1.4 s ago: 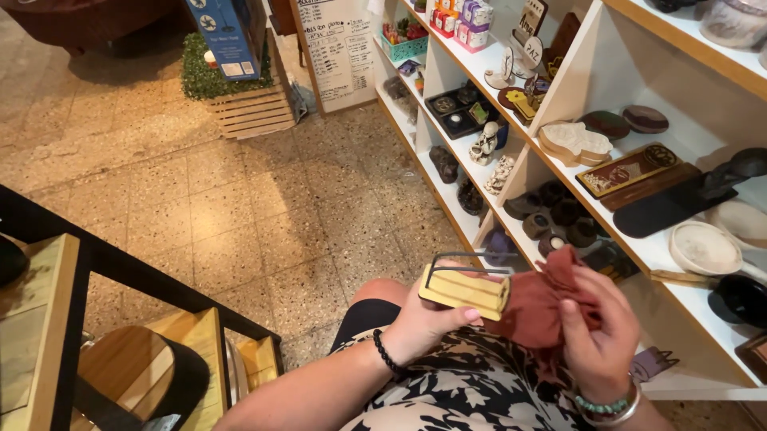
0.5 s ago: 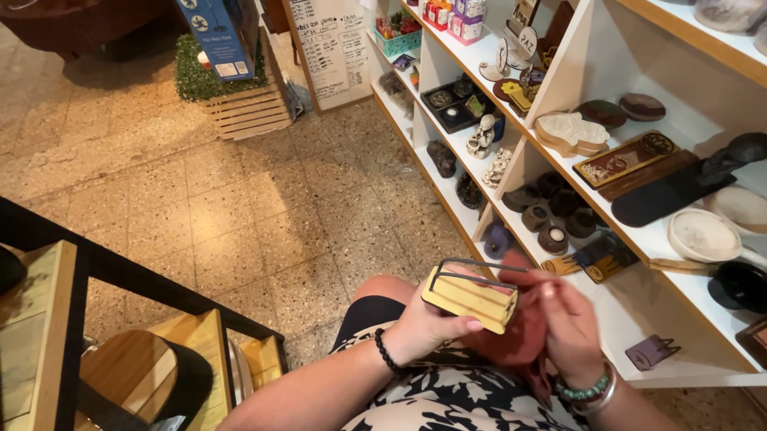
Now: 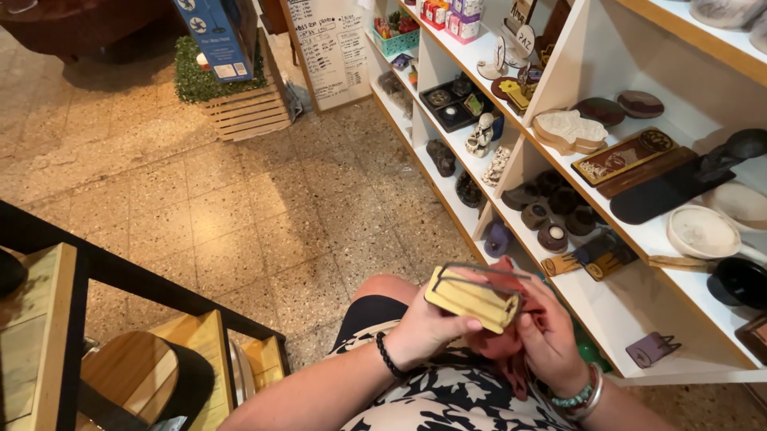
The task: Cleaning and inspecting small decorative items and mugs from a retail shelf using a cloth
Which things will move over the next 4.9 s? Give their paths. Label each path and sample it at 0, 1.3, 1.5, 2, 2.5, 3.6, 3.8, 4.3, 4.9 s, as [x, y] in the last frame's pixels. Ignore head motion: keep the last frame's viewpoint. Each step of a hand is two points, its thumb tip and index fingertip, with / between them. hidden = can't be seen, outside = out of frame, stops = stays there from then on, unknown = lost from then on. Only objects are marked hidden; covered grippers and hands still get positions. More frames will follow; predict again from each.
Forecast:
rust-red cleaning cloth: [506, 338] [514, 319] [507, 330] [521, 346] [528, 341] [549, 303] [487, 283] [548, 303] [524, 302]
pale yellow wooden holder with wire prongs: [472, 297] [467, 286] [464, 282] [486, 306] [482, 302] [455, 291] [461, 326] [463, 296] [471, 320]
left hand: [479, 328]/[482, 286] [473, 311]/[476, 273] [476, 312]/[466, 266] [483, 325]/[487, 263] [471, 307]/[488, 277] [439, 266]/[468, 283] [464, 277]/[497, 268] [451, 269]/[481, 288] [470, 288]/[493, 322]
right hand: [522, 317]/[503, 278] [506, 324]/[509, 297] [490, 355]/[502, 330] [532, 335]/[501, 337] [536, 319]/[516, 309] [573, 313]/[564, 289] [506, 325]/[481, 296] [583, 316]/[567, 301] [546, 275]/[518, 270]

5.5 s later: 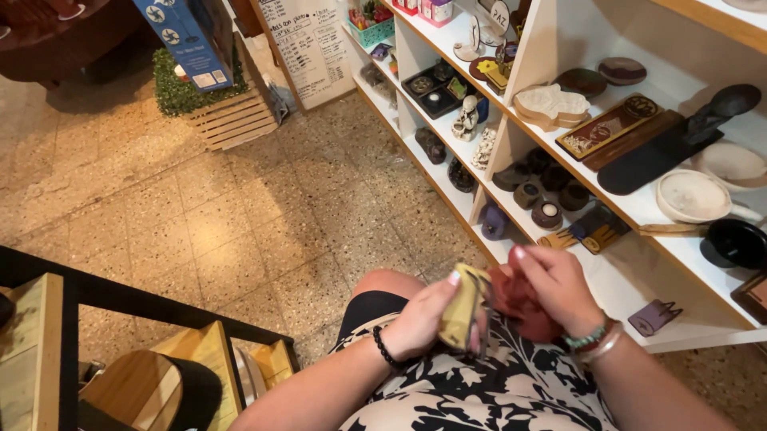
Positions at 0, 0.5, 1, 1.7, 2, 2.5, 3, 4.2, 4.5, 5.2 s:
rust-red cleaning cloth: [520, 299] [482, 324] [587, 317] [606, 371] [593, 349] [584, 336] [561, 294] [416, 300] [466, 287] [486, 295]
pale yellow wooden holder with wire prongs: [464, 308] [444, 277] [611, 274] [640, 326] stops
orange-tan wooden holder with wire prongs: [557, 241] [557, 241] [557, 241] [557, 241] [557, 241] [557, 241] [559, 243] [423, 259] [418, 263] [430, 271]
left hand: [456, 274]/[486, 302] [444, 254]/[471, 264] [446, 270]/[461, 274] [451, 270]/[465, 278] [450, 271]/[463, 278] [453, 272]/[464, 277] [453, 273]/[461, 277] [402, 252]/[441, 269] [388, 248]/[417, 240] [400, 248]/[431, 244]
right hand: [513, 257]/[506, 274] [478, 300]/[470, 289] [610, 282]/[609, 282] [629, 330]/[628, 343] [602, 325]/[635, 322] [583, 294]/[599, 285] [544, 262]/[546, 248] [431, 321]/[411, 307] [496, 260]/[478, 261] [495, 293]/[487, 272]

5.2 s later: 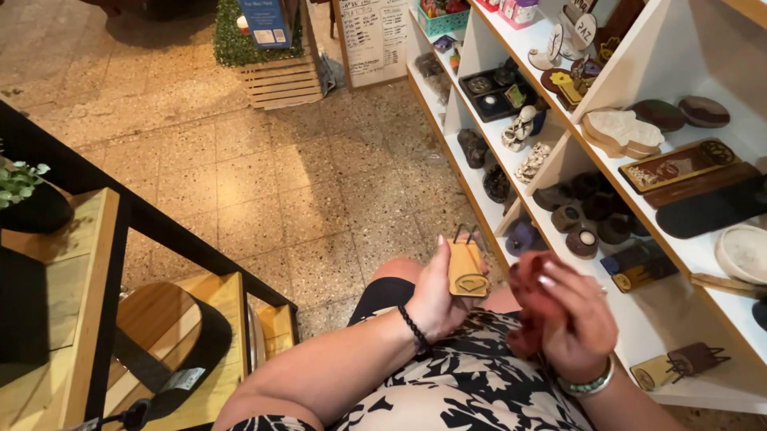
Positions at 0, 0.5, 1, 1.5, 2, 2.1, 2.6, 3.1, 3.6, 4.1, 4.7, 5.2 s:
rust-red cleaning cloth: [532, 302] [496, 319] [541, 309] [543, 290] [517, 304] [539, 295] [560, 293] [580, 293] [548, 292] [510, 284] [520, 293] [520, 295]
orange-tan wooden holder with wire prongs: [466, 268] [487, 280] [481, 276] [479, 272] [478, 276] [479, 276] [480, 276] [489, 287] [486, 270] [483, 268] [480, 268] [474, 270]
left hand: [443, 239]/[474, 242] [460, 246]/[491, 245] [458, 248]/[483, 249] [463, 246]/[466, 239] [461, 250]/[465, 239] [462, 248]/[467, 241] [465, 245]/[465, 245] [476, 243]/[472, 262] [471, 239]/[468, 256] [460, 241]/[464, 253] [461, 246]/[467, 237] [462, 252]/[459, 235]
right hand: [542, 302]/[539, 279] [491, 322]/[489, 305] [556, 308]/[568, 282] [524, 311]/[528, 300] [515, 313]/[514, 301] [517, 307]/[522, 297] [525, 311]/[512, 300] [538, 309]/[524, 306] [546, 318]/[527, 298] [505, 312]/[497, 286] [514, 309]/[514, 291] [512, 314]/[508, 295]

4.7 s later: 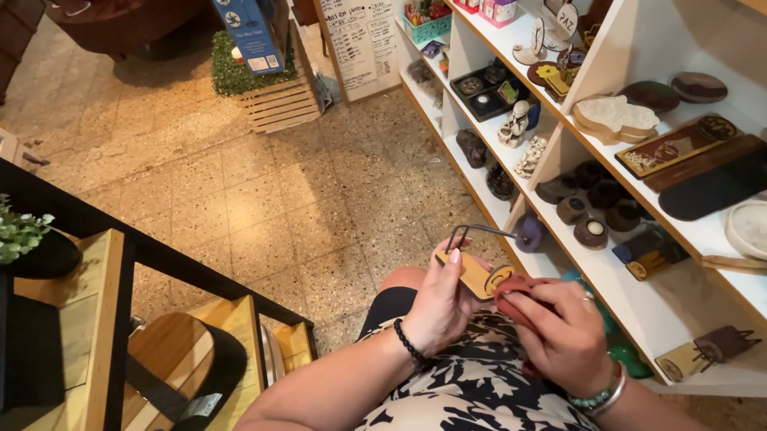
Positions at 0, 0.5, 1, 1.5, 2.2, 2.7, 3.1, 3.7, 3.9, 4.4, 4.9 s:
rust-red cleaning cloth: [513, 297] [513, 299] [520, 329] [524, 339] [525, 307] [549, 304] [490, 303] [464, 295] [470, 293] [465, 286] [461, 284]
orange-tan wooden holder with wire prongs: [476, 273] [467, 277] [466, 278] [463, 274] [459, 274] [476, 278] [487, 270] [490, 279] [499, 283] [492, 273] [485, 268]
left hand: [454, 253]/[461, 243] [454, 260]/[451, 242] [458, 270]/[447, 240] [456, 271]/[440, 240] [446, 260]/[439, 236] [450, 266]/[467, 233] [461, 250]/[500, 240] [475, 264]/[502, 253] [479, 272]/[509, 254] [432, 251]/[502, 239] [421, 248]/[486, 237]
right hand: [509, 313]/[507, 295] [507, 318]/[501, 300] [524, 329]/[508, 307] [534, 329]/[515, 311] [522, 323]/[517, 305] [562, 282]/[569, 255] [495, 315]/[491, 298] [491, 347]/[460, 317] [484, 341]/[465, 313] [470, 327]/[453, 297] [475, 325]/[459, 284]

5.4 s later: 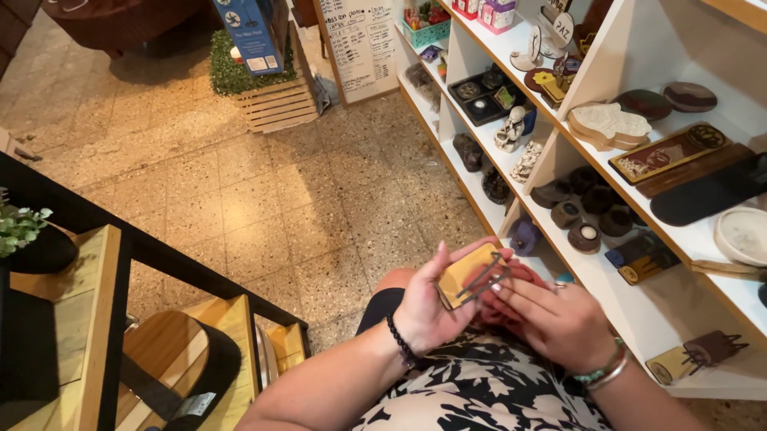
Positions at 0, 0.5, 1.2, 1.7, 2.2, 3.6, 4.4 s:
rust-red cleaning cloth: [509, 297] [531, 312] [551, 311] [531, 321] [524, 309] [499, 324] [559, 309]
orange-tan wooden holder with wire prongs: [470, 275] [476, 294] [484, 305] [485, 324] [478, 298] [495, 277] [491, 279]
left hand: [448, 242]/[497, 242] [471, 276]/[505, 262] [480, 287]/[509, 282] [483, 303]/[501, 302] [470, 278]/[495, 271] [471, 268]/[490, 248] [481, 284]/[491, 244]
right hand: [507, 314]/[496, 294] [537, 315]/[523, 282] [567, 314]/[543, 303] [545, 339]/[503, 316] [518, 323]/[506, 271] [491, 337]/[479, 312] [601, 301]/[575, 272]

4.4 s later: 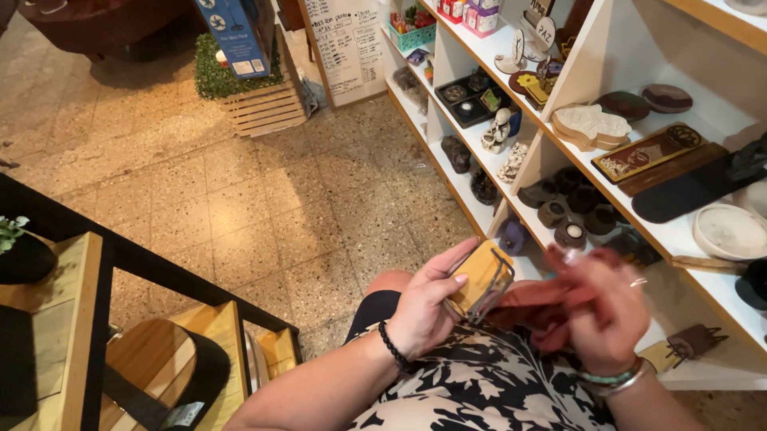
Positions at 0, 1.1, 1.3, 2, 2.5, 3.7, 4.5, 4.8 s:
rust-red cleaning cloth: [545, 305] [470, 317] [488, 338] [559, 288] [552, 296] [554, 312] [597, 353] [603, 380]
orange-tan wooden holder with wire prongs: [478, 278] [466, 270] [457, 270] [487, 299] [482, 287] [561, 255] [632, 330] [605, 350]
left hand: [469, 282]/[478, 243] [456, 279]/[459, 249] [451, 272]/[451, 240] [478, 304]/[484, 247] [468, 288]/[475, 242] [467, 281]/[465, 249] [470, 292]/[481, 283] [469, 292]/[480, 283]
right hand: [585, 295]/[560, 268] [485, 342]/[479, 326] [482, 341]/[473, 336] [572, 280]/[547, 259] [569, 291]/[548, 252] [572, 277]/[576, 270] [626, 336]/[626, 344] [599, 369]/[602, 372]

